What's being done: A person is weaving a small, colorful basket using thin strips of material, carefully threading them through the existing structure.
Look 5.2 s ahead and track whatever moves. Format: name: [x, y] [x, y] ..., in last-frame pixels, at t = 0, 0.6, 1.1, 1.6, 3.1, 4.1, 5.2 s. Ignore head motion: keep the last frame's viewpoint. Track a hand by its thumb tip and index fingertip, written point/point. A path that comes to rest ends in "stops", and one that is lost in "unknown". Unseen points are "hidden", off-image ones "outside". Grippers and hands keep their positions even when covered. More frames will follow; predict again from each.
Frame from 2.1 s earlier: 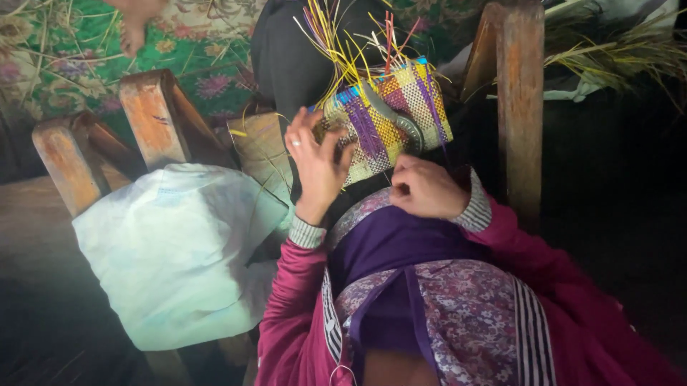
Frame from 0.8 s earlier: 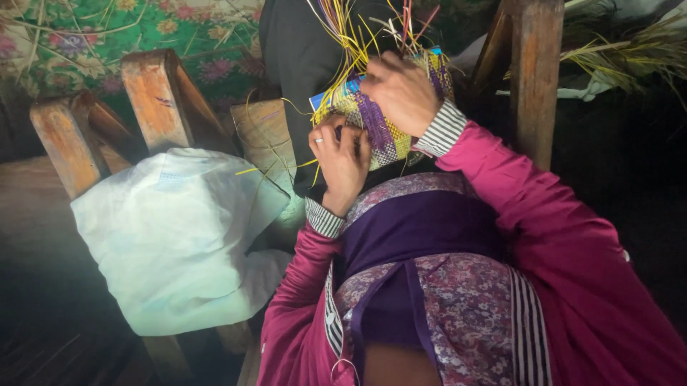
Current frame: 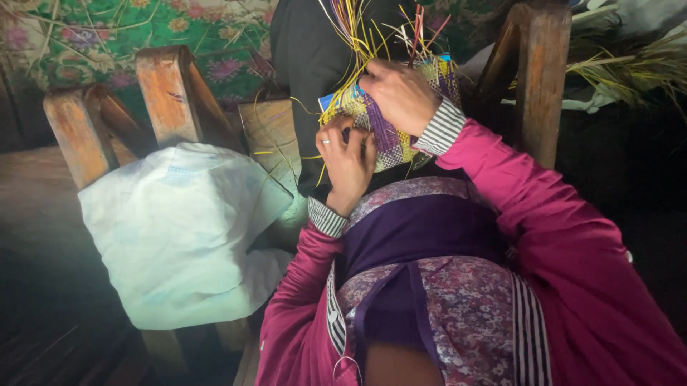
left hand: [372, 137]/[365, 132] [374, 138]/[367, 135] [373, 138]/[371, 134] [379, 151]/[377, 153] [368, 92]/[366, 94] [375, 71]/[373, 70] [367, 68]/[366, 69]
right hand: [379, 87]/[374, 85] [382, 82]/[371, 82] [380, 89]/[372, 91] [389, 84]/[380, 90] [414, 97]/[402, 93] [386, 51]/[381, 52] [383, 67]/[369, 57]

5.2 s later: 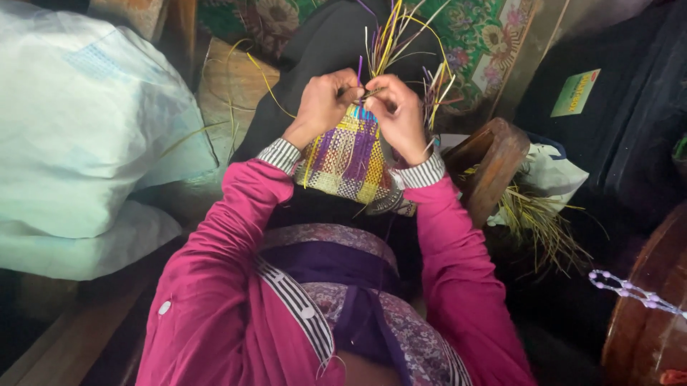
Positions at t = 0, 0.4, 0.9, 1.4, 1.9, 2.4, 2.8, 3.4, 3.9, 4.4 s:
colorful woven basket: [350, 159] [351, 159] [353, 157] [354, 158] [342, 147] [336, 137] [338, 154] [325, 156] [328, 153] [329, 151]
thin purple weaving strip: [361, 91] [359, 91] [358, 90] [357, 91] [336, 77] [306, 77] [309, 93] [304, 91] [306, 88] [302, 82]
left hand: [356, 96]/[354, 95] [355, 95]/[354, 96] [355, 95]/[352, 95] [354, 93]/[353, 95] [335, 80]/[334, 86] [308, 78]/[310, 86] [312, 94]/[314, 105] [311, 92]/[310, 94] [306, 90]/[305, 84] [304, 87]/[301, 87]
right hand: [371, 105]/[368, 90] [374, 101]/[374, 86] [369, 99]/[364, 87] [367, 98]/[365, 86] [357, 78]/[350, 71] [325, 63]/[316, 59] [326, 86]/[318, 83] [325, 83]/[313, 83] [319, 92]/[307, 87] [317, 87]/[313, 86]

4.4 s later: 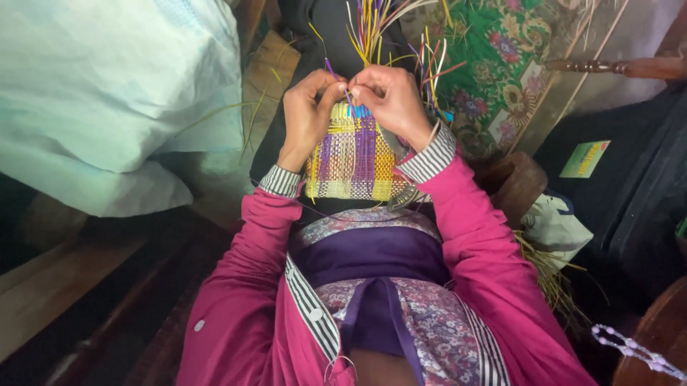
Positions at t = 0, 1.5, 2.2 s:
thin purple weaving strip: [342, 86] [333, 84] [340, 102]
left hand: [344, 90]/[342, 90] [333, 86]/[333, 88] [339, 80]/[338, 71]
right hand: [356, 93]/[352, 92] [350, 91]/[345, 79] [354, 114]/[351, 110]

